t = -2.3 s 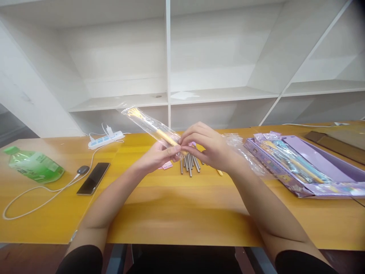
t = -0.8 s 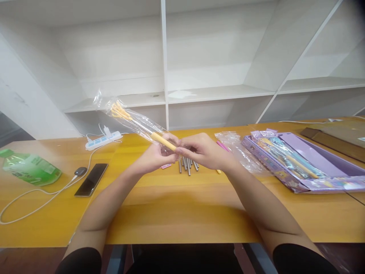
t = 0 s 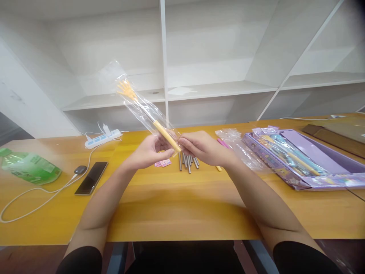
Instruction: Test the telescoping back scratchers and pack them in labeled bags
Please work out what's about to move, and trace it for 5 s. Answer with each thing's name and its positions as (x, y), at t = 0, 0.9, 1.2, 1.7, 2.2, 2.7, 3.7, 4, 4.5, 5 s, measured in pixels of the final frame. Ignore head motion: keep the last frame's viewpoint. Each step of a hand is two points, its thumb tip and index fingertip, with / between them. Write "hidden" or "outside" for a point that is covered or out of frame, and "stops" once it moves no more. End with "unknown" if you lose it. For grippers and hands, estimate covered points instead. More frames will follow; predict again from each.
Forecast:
yellow back scratcher in clear bag: (146, 113) (154, 147) (156, 158) (151, 158) (152, 162) (153, 162) (154, 163) (155, 164) (160, 163) (161, 164)
pink paper label: (164, 163) (164, 163) (164, 163) (164, 163) (163, 159) (165, 159) (166, 141) (171, 138) (166, 147) (163, 159)
left hand: (177, 152)/(176, 144) (140, 117)/(136, 114) (149, 121)/(143, 123) (150, 122)/(148, 131) (151, 131)/(150, 124) (150, 133)/(154, 136) (151, 132)/(159, 140) (156, 135)/(163, 142) (155, 133)/(169, 147) (159, 136)/(172, 153)
right hand: (178, 141)/(187, 152) (175, 169)/(179, 170) (176, 183)/(175, 182) (165, 165)/(167, 162) (168, 168)/(166, 160) (166, 164)/(167, 159) (168, 142)/(164, 143) (179, 137)/(175, 138) (177, 146)/(172, 145) (176, 152)/(164, 154)

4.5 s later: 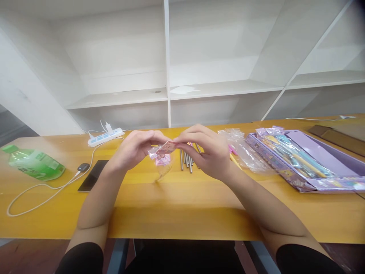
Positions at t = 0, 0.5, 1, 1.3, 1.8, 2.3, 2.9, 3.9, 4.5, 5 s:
yellow back scratcher in clear bag: (162, 162) (163, 163) (162, 163) (161, 163) (162, 165) (164, 161) (163, 160) (160, 163) (167, 163) (173, 165)
pink paper label: (168, 146) (165, 157) (164, 160) (163, 161) (164, 155) (167, 142) (164, 143) (164, 141) (166, 140) (175, 143)
left hand: (157, 131)/(171, 145) (161, 135)/(174, 151) (161, 139)/(172, 145) (161, 140)/(172, 144) (166, 146)/(172, 144) (163, 150)/(166, 134) (163, 152)/(167, 137) (163, 149)/(166, 131) (166, 150)/(167, 138) (173, 155)/(175, 144)
right hand: (179, 145)/(174, 144) (178, 151)/(165, 153) (180, 155)/(163, 159) (178, 157)/(162, 162) (164, 162)/(162, 145) (165, 148)/(164, 139) (172, 145)/(163, 142) (169, 147)/(165, 148) (169, 144)/(174, 130) (166, 148)/(167, 136)

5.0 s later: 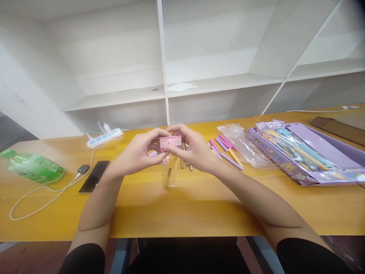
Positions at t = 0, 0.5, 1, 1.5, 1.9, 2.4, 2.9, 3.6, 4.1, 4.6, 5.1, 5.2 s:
yellow back scratcher in clear bag: (171, 164) (170, 167) (167, 164) (168, 162) (168, 162) (169, 162) (164, 162) (247, 148) (294, 140) (305, 145) stops
pink paper label: (171, 142) (172, 145) (169, 143) (169, 141) (170, 141) (172, 140) (168, 136) (261, 128) (275, 127) (276, 126) stops
left hand: (170, 154)/(172, 142) (167, 154)/(168, 149) (166, 150)/(163, 146) (166, 147)/(163, 145) (165, 147)/(164, 145) (162, 147)/(163, 143) (156, 141)/(154, 137) (148, 131)/(150, 131) (148, 132)/(150, 132) (147, 133)/(151, 135) (152, 133)/(153, 136) (153, 133)/(155, 136)
right hand: (163, 147)/(165, 135) (161, 151)/(163, 140) (164, 146)/(179, 152) (164, 144)/(176, 153) (166, 144)/(174, 153) (171, 142)/(176, 151) (159, 172)/(166, 168) unknown

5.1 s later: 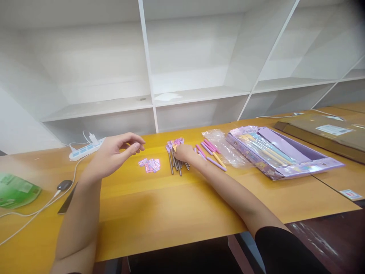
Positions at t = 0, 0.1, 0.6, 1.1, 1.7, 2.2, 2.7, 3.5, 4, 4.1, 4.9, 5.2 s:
yellow telescoping back scratcher: (177, 157) (176, 155) (193, 147) (183, 149) (161, 139) (163, 139) (174, 145) (208, 110) (198, 115) (197, 115) (179, 123) (182, 127)
yellow handle grip: (204, 162) (204, 162) (204, 162) (204, 162) (205, 163) (177, 148) (173, 144) (142, 140) (139, 138) (139, 139) (124, 131) (127, 137)
left hand: (140, 143)/(142, 145) (142, 143)/(144, 145) (156, 148)/(157, 150) (177, 161)/(177, 164) (163, 150)/(157, 157) (164, 149)/(162, 156) (168, 157)/(164, 163) (136, 145)/(141, 148) (132, 143)/(138, 147) (132, 143)/(138, 147) (117, 140)/(124, 142) (118, 145)/(126, 148)
right hand: (173, 158)/(175, 152) (173, 158)/(175, 152) (175, 147)/(182, 150) (175, 151)/(183, 150) (195, 159)/(198, 156) (176, 143)/(180, 147) (177, 132)/(175, 139) (223, 93)/(221, 106) (216, 99)/(214, 110) (215, 100)/(212, 111) (200, 121)/(194, 120) (202, 120)/(201, 124)

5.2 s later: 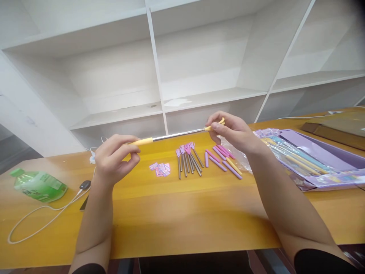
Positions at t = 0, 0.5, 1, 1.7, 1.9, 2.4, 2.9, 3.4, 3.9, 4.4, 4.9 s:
yellow telescoping back scratcher: (187, 133) (188, 136) (188, 137) (191, 144) (190, 144) (188, 149) (187, 150) (178, 144) (181, 151) (180, 151) (176, 135)
yellow handle grip: (139, 142) (139, 149) (138, 149) (157, 152) (156, 152) (154, 155) (156, 157) (147, 152) (154, 154) (152, 154) (127, 141)
left hand: (132, 150)/(139, 152) (132, 155)/(136, 160) (131, 157)/(138, 160) (151, 158)/(157, 162) (151, 158)/(157, 163) (150, 160)/(155, 167) (150, 160)/(155, 167) (151, 155)/(153, 147) (163, 157)/(159, 156) (164, 154)/(157, 159) (141, 140)/(138, 141)
right hand: (210, 124)/(210, 129) (213, 126)/(220, 133) (213, 126)/(219, 133) (200, 137)/(208, 142) (197, 138)/(207, 143) (195, 144)/(206, 150) (193, 146)/(202, 151) (195, 143)/(192, 140) (187, 153)/(189, 153) (188, 150)/(188, 153) (201, 131)/(198, 135)

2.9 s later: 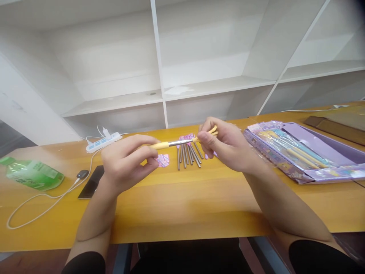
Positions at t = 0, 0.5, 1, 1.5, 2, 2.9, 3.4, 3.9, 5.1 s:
yellow telescoping back scratcher: (189, 141) (180, 134) (182, 141) (180, 142) (177, 124) (191, 99) (194, 94) (196, 92) (203, 93)
yellow handle grip: (155, 147) (145, 142) (152, 144) (151, 144) (123, 129) (71, 119) (65, 116) (66, 116) (72, 118)
left hand: (148, 151)/(154, 158) (149, 146)/(151, 137) (162, 148)/(158, 146) (163, 145)/(155, 149) (138, 128)/(135, 130) (86, 117)/(85, 120) (87, 114)/(68, 114) (88, 112)/(73, 120) (92, 114)/(86, 120)
right hand: (196, 136)/(205, 142) (198, 133)/(194, 130) (188, 144)/(190, 144) (190, 141)/(189, 144) (205, 120)/(201, 124) (285, 82)/(282, 90) (296, 78)/(289, 81) (302, 82)/(298, 78) (309, 84)/(312, 78)

